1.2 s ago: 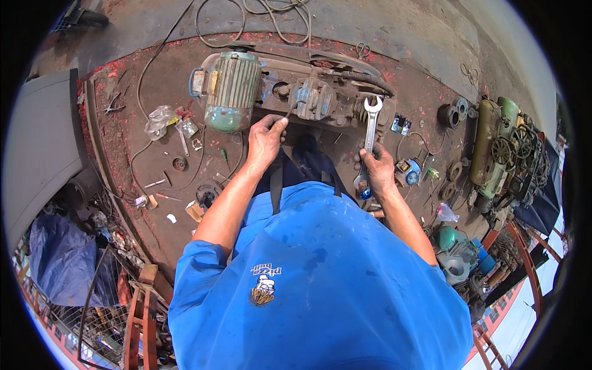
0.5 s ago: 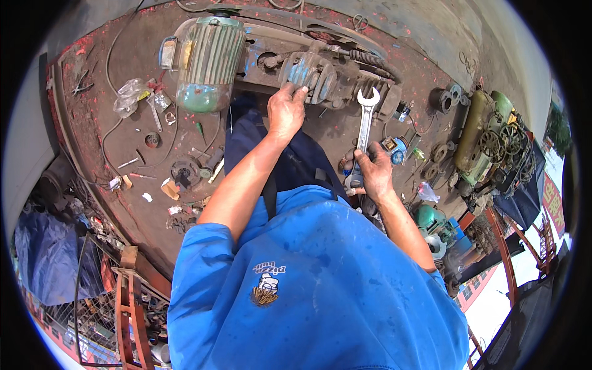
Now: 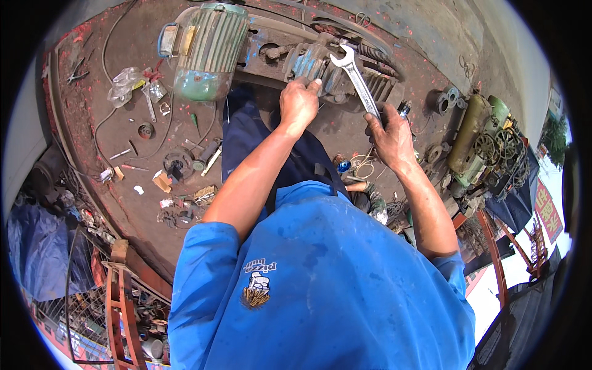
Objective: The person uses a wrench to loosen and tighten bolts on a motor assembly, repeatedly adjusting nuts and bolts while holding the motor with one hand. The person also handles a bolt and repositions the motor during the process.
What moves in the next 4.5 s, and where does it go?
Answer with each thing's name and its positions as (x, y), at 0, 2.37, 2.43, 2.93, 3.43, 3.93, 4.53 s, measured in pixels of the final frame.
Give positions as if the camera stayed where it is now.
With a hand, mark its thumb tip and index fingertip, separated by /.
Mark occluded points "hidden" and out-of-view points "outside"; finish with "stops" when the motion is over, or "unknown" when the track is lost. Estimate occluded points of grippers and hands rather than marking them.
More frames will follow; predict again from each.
silver open-end wrench: (364, 95) (354, 74) (363, 80) (355, 115) (335, 88) (343, 99) (343, 99)
left hand: (316, 83)/(310, 93) (320, 82)/(308, 86) (320, 80)/(308, 88) (316, 70)/(301, 80) (308, 67)/(294, 82) (314, 87)/(305, 90) (312, 86)/(324, 74)
right hand: (368, 118)/(373, 110) (363, 93)/(368, 82) (368, 100)/(373, 88) (354, 131)/(362, 120) (336, 108)/(344, 100) (321, 102)/(334, 88) (318, 100)/(322, 83)

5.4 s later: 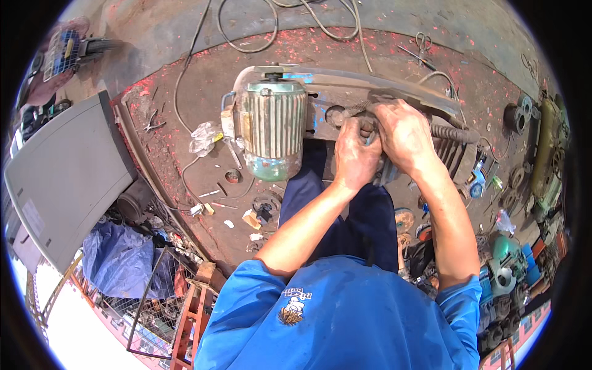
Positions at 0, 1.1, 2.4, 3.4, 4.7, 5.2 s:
L-shaped metal hex key: hidden hidden (368, 123) (368, 129) (369, 174) (378, 151)
left hand: (381, 134)/(368, 129) (356, 121)/(344, 115) (369, 109)/(356, 115) (368, 111)/(360, 119) (372, 169)/(375, 161) (371, 157)/(365, 154)
right hand: (382, 124)/(384, 120) (381, 131)/(380, 127) (383, 154)/(381, 147) (375, 154)/(380, 149) (363, 191)/(366, 181) (383, 165)/(389, 152)

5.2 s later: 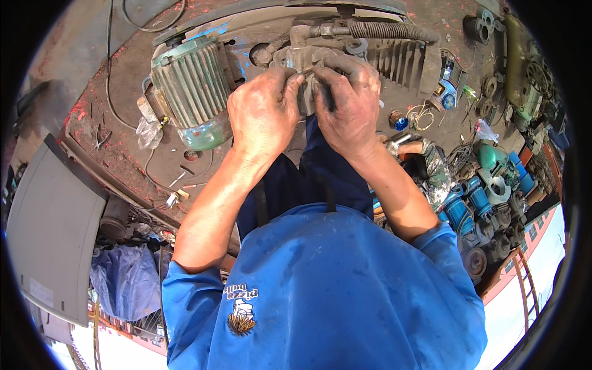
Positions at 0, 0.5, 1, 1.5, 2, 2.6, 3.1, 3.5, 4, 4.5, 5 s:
L-shaped metal hex key: (306, 72) (294, 74) (269, 71) (244, 69) (244, 68) hidden hidden hidden (241, 72) (248, 74) (234, 73)
left hand: (299, 81)/(291, 80) (269, 102)/(287, 71) (252, 63)/(250, 73) (256, 69)/(239, 62) (249, 64)/(233, 69) (254, 57)/(241, 65) (237, 65)/(224, 78) (253, 63)/(236, 60) (239, 64)/(236, 81) (258, 71)/(232, 64) (234, 54)/(230, 69)
right hand: (320, 87)/(320, 69) (306, 80)/(306, 76) (283, 85)/(287, 82) (272, 80)/(277, 80) (275, 79)/(277, 80) (271, 79)/(274, 78) stops

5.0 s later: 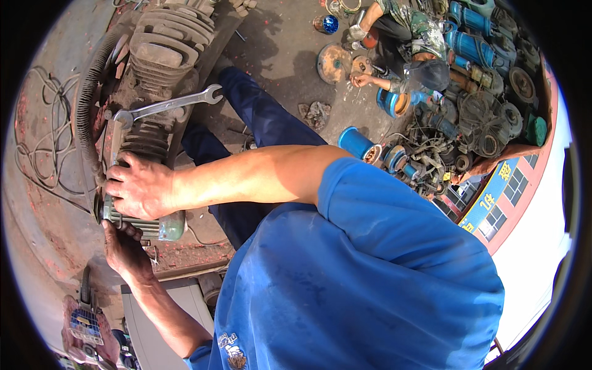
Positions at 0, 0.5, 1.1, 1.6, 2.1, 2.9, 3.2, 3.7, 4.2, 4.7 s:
L-shaped metal hex key: (121, 222) (121, 221) (124, 225) (132, 212) (129, 207) (134, 200) (129, 200) (130, 205) (139, 200) (112, 208)
left hand: (108, 223)/(120, 219) (119, 225)/(120, 221) (117, 226)/(125, 225) (120, 210)/(130, 213) (133, 214)/(125, 217) (140, 211)/(146, 205) (153, 202)/(150, 197) (163, 190)/(154, 188) stops
right hand: (127, 213)/(129, 204) (127, 213)/(128, 204) (128, 212)/(130, 203) (135, 200)/(128, 196) (135, 194)/(125, 197) (135, 192)/(128, 197) (133, 189)/(127, 196) (131, 193)/(126, 199) (139, 193)/(127, 204) (125, 209)/(113, 210)

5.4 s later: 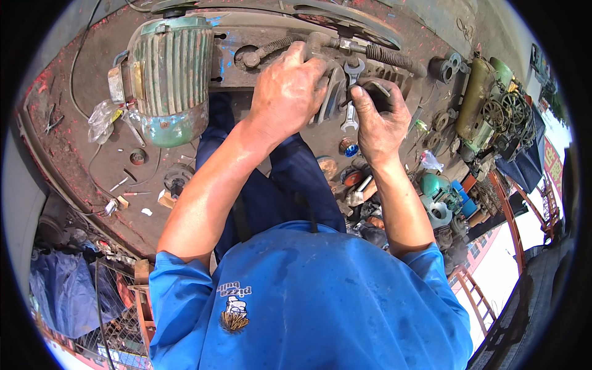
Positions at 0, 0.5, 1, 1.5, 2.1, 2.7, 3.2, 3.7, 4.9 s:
L-shaped metal hex key: (378, 89) (379, 93) (376, 94) (377, 94) (378, 99) (374, 98) (377, 101) (377, 104) (373, 102)
right hand: (351, 90)/(362, 83) (360, 92)/(366, 86) (357, 94)/(365, 87) (358, 95)/(365, 89) (359, 99)/(367, 93) (355, 100)/(363, 93) stops

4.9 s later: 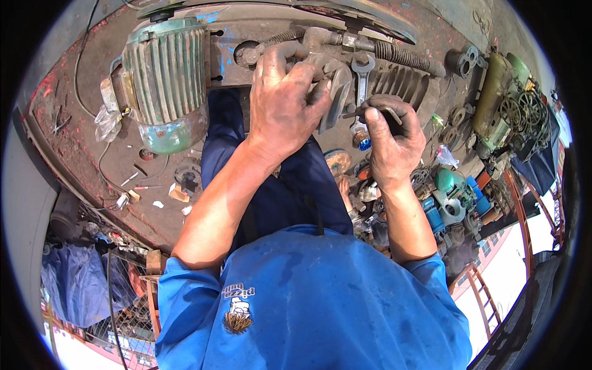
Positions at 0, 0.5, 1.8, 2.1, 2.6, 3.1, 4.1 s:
L-shaped metal hex key: (382, 110) (381, 112) (377, 151) (369, 152) (361, 151) (359, 150) (264, 77)
left hand: (322, 90)/(318, 74) (319, 90)/(316, 74) (292, 76)/(285, 74) (285, 79)/(283, 74) (286, 77)/(274, 77) (284, 81)/(280, 73) (251, 89)/(248, 79)
right hand: (365, 112)/(373, 103) (364, 113)/(371, 106) (366, 154)/(374, 147) (361, 156)/(368, 149) (352, 153)/(360, 146) (349, 152)/(358, 144) (317, 107)/(316, 98)

